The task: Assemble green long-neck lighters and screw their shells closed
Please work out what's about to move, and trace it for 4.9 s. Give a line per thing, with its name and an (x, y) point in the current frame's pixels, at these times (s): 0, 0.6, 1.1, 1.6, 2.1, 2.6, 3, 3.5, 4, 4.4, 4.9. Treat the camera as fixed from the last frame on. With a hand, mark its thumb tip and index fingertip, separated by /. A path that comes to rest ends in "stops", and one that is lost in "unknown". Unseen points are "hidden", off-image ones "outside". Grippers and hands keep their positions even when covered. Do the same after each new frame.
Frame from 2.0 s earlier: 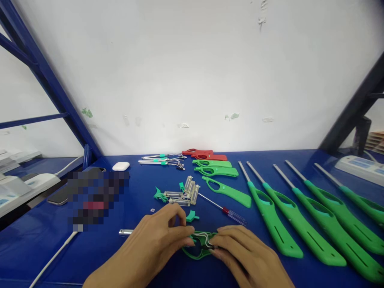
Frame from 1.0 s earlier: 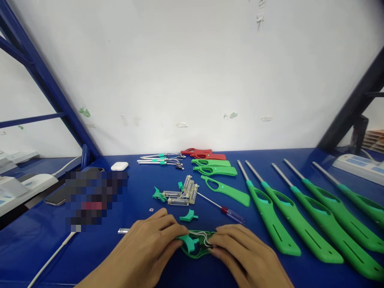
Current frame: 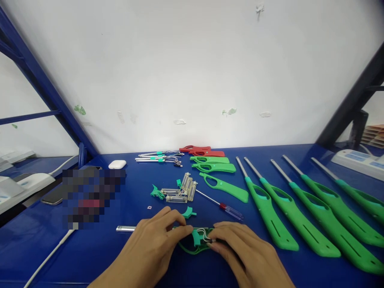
left hand: (174, 227)/(196, 231) (183, 230)/(195, 235) (193, 247)/(197, 233) (192, 248)/(198, 236) (190, 245)/(197, 241) (176, 233)/(192, 223) (167, 222)/(184, 221) (162, 226)/(178, 234) (164, 202)/(173, 201) (152, 202)/(161, 195) (146, 202)/(151, 203)
right hand: (217, 240)/(207, 242) (214, 241)/(209, 248) (215, 244)/(208, 246) (214, 247)/(207, 251) unknown

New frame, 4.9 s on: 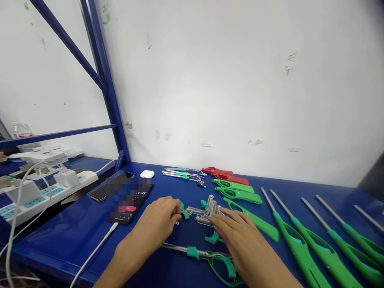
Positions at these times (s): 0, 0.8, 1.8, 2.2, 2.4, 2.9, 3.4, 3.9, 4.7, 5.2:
open green lighter body with metal neck: (223, 269) (223, 269) (223, 269) (223, 269) (223, 269) (223, 269) (239, 271) (238, 273) stops
clear plastic gas tank: (205, 222) (210, 228) (212, 218) (211, 220) (210, 223) (211, 228) (253, 243) (255, 267) (254, 264) (254, 260)
tiny white square clip: (177, 222) hidden (203, 209) (205, 211) (205, 212) (208, 219) hidden hidden hidden hidden
left hand: (175, 215)/(179, 217) (174, 218)/(178, 225) (202, 203)/(205, 208) (204, 204)/(206, 211) (203, 206)/(207, 212) (202, 210)/(208, 220) (229, 250)/(240, 249) (226, 254)/(237, 244) (216, 257)/(237, 260) (228, 249)/(240, 257)
right hand: (225, 232)/(203, 221) (221, 230)/(208, 225) (215, 223)/(206, 212) (212, 229)/(203, 215) (210, 233)/(201, 220) (212, 236)/(210, 249) (256, 239)/(248, 243) (263, 267)/(252, 270) (263, 268)/(256, 276) (258, 263)/(252, 268)

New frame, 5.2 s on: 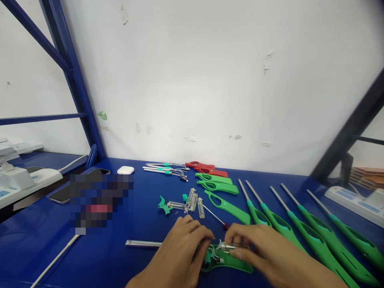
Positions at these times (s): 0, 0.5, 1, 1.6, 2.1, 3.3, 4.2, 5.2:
clear plastic gas tank: (228, 246) (227, 244) (226, 244) (224, 243) stops
right hand: (231, 249)/(226, 255) (228, 244)/(224, 250) (227, 245)/(225, 253) (226, 245)/(228, 258) stops

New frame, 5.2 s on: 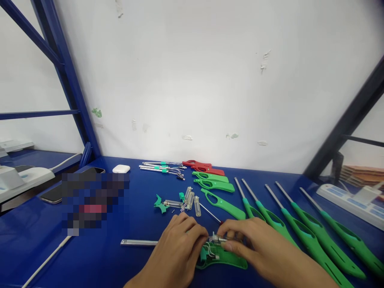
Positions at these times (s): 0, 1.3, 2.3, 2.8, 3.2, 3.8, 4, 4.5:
clear plastic gas tank: (220, 239) (224, 239) (226, 243) (225, 241) (224, 243) (225, 244) (224, 243) (221, 248)
left hand: (201, 236)/(209, 244) (200, 234)/(210, 241) (199, 237)/(210, 243) (199, 239)/(208, 248) (191, 239)/(208, 246) (196, 240)/(211, 246) (193, 242)/(210, 247) (190, 240)/(211, 247)
right hand: (220, 241)/(217, 249) (225, 248)/(218, 244) (225, 249)/(220, 247) (227, 248)/(223, 244) (227, 251)/(223, 246) (228, 257)/(223, 249) (226, 256)/(222, 247) (225, 252)/(219, 251)

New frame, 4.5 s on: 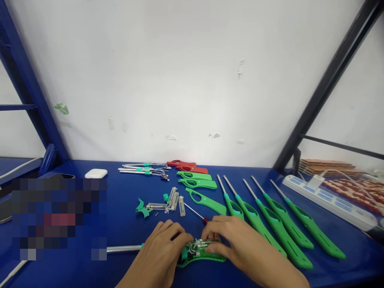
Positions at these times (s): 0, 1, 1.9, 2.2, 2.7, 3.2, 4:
clear plastic gas tank: (204, 244) (201, 248) (200, 249) (200, 247) (200, 249) stops
left hand: (174, 241)/(194, 244) (170, 250)/(192, 243) (171, 248)/(192, 240) (171, 251)/(183, 243) (169, 251)/(181, 246) (169, 250)/(178, 246) (165, 257)/(185, 247)

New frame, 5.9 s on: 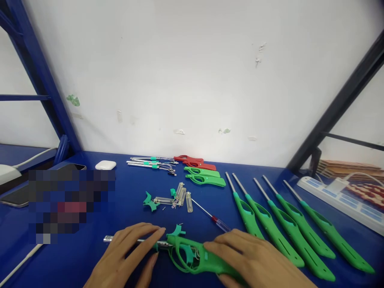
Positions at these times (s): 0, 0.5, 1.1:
left hand: (153, 251)/(164, 233) (157, 250)/(169, 239) (155, 251)/(170, 239)
right hand: (223, 269)/(200, 247) (212, 267)/(192, 247) (212, 259)/(195, 242)

